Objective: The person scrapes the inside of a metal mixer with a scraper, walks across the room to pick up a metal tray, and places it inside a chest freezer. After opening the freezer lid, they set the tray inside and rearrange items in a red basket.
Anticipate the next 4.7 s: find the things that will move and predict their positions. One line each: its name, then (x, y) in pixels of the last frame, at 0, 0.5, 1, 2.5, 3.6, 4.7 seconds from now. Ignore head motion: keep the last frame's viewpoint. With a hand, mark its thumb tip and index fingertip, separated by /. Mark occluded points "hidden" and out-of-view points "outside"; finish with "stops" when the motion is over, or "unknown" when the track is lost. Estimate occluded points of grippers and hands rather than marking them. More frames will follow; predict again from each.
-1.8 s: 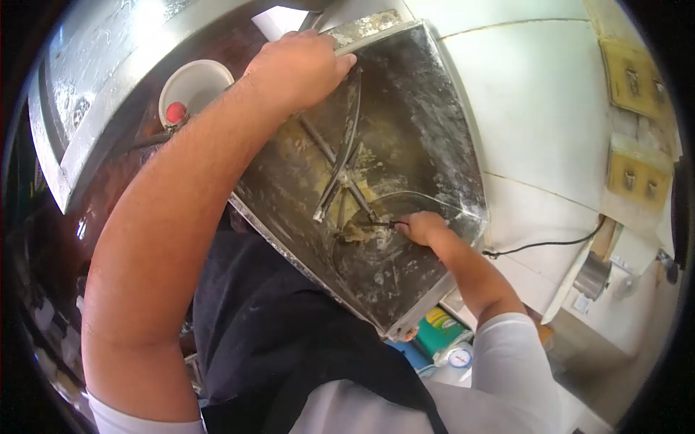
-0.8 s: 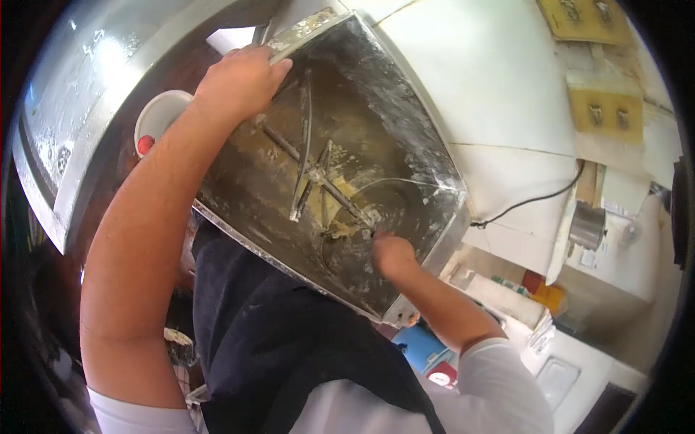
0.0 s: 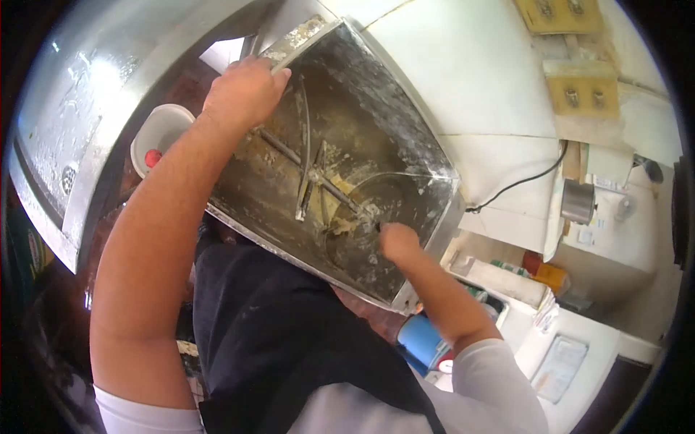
metal scraper with red and black handle: (378, 226) (367, 214) hidden hidden hidden hidden
right hand: (387, 238)/(386, 232) (371, 222)/(376, 216) (395, 196)/(396, 199) (382, 192)/(381, 192) (375, 195)/(376, 193) (375, 200)/(376, 199)

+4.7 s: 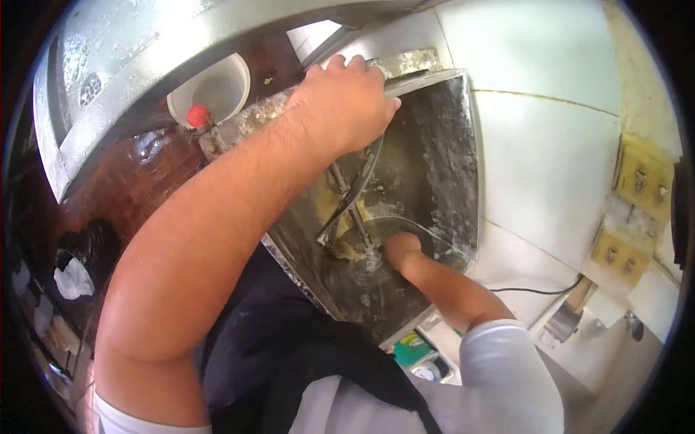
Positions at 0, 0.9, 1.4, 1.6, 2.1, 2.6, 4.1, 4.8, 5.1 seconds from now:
metal scraper with red and black handle: hidden hidden hidden hidden (403, 267) (398, 262) (367, 238) (370, 239) (363, 245)
left hand: (387, 95)/(365, 73) (399, 98)/(379, 75) (394, 108)/(387, 80) (388, 93)/(373, 67) (405, 108)/(382, 76) (400, 102)/(379, 73) (408, 106)/(386, 81) (404, 104)/(380, 80) (401, 103)/(377, 78)
right hand: (392, 246)/(393, 244) (380, 230)/(374, 224) (389, 257)/(389, 256) (384, 289)/(384, 287) (414, 278)/(413, 276) (409, 270)/(410, 267) (368, 248)/(370, 241) (374, 250)/(372, 248) (377, 256)/(374, 254)

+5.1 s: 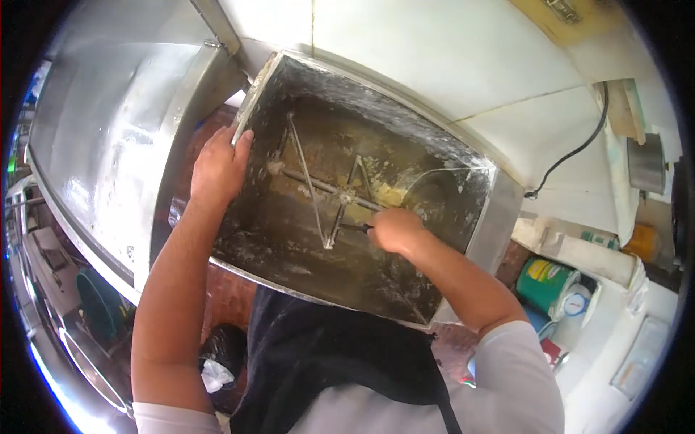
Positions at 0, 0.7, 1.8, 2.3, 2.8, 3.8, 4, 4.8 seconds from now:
metal scraper with red and black handle: (364, 228) (375, 222) (299, 174) (295, 174) (300, 159) (300, 166) (299, 167) (297, 178)
right hand: (382, 230)/(383, 229) (385, 225)/(391, 219) (300, 185)/(308, 180) (296, 183)/(306, 183) (313, 168)/(323, 164) (309, 173)/(322, 171) (311, 174)/(323, 171) (310, 185)/(317, 186)

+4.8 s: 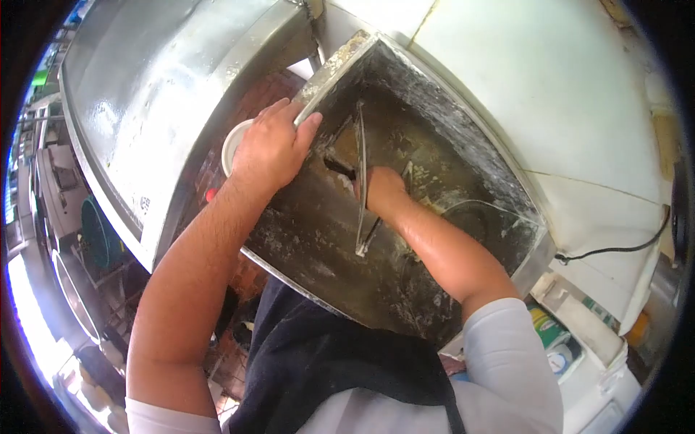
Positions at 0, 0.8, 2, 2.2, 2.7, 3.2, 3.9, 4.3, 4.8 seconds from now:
metal scraper with red and black handle: (347, 171) (370, 149) (323, 169) (331, 164) (412, 203) (357, 171) (430, 204) (439, 262) (341, 279)
left hand: (313, 116)/(298, 102) (312, 116)/(295, 102) (314, 113)/(301, 110) (313, 114)/(301, 107) (312, 113)/(298, 100) (314, 111)/(297, 98) (314, 112)/(300, 101) (327, 243)/(337, 206) (356, 292)/(362, 295)
right hand: (359, 183)/(365, 185) (387, 162)/(386, 144) (312, 173)/(319, 165) (330, 185)/(338, 173) (416, 221)/(416, 208) (367, 188)/(372, 180) (425, 213)/(436, 196) (415, 294)/(453, 262) (494, 338)/(507, 328)

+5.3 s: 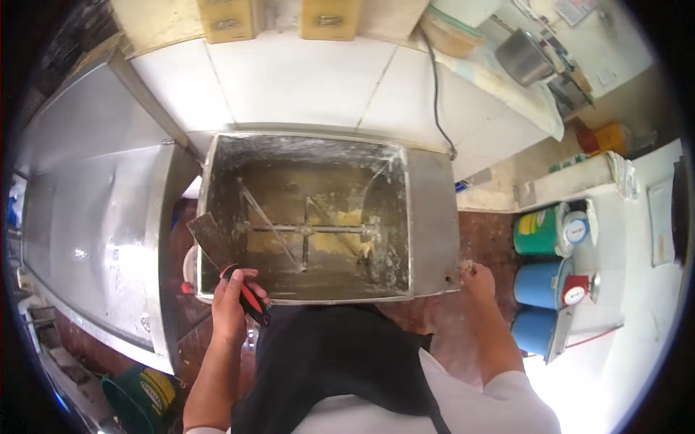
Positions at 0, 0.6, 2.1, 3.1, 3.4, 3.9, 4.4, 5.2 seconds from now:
metal scraper with red and black handle: (228, 269) (205, 281) (334, 212) (321, 210) (326, 210) (335, 210) (366, 194) (427, 212)
left hand: (235, 268)/(253, 274) (209, 279)/(230, 279) (204, 220)/(188, 214) (205, 219)/(191, 213) unknown
right hand: (461, 271)/(470, 265) (465, 266)/(471, 273) (335, 215)/(340, 220) (321, 215)/(325, 205) (310, 212)/(315, 210) (340, 225)/(342, 225) (371, 210)/(370, 193) (421, 237)/(433, 213)

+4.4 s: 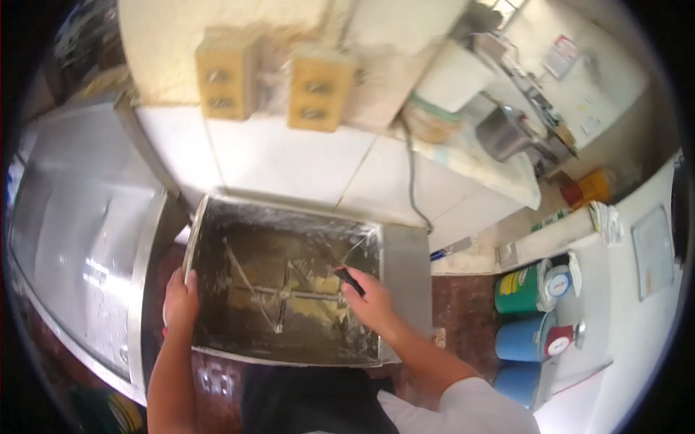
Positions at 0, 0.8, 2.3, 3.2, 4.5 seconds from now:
metal scraper with red and black handle: (340, 271) (401, 284) stops
left hand: (192, 272)/(180, 268) (242, 408)/(231, 399) (329, 419)/(322, 411) (313, 412)/(311, 410) (454, 336)/(448, 339)
right hand: (343, 287)/(344, 271) (394, 308)/(406, 286) (429, 363)/(433, 367) (439, 374)/(442, 377) (531, 310)/(526, 310)

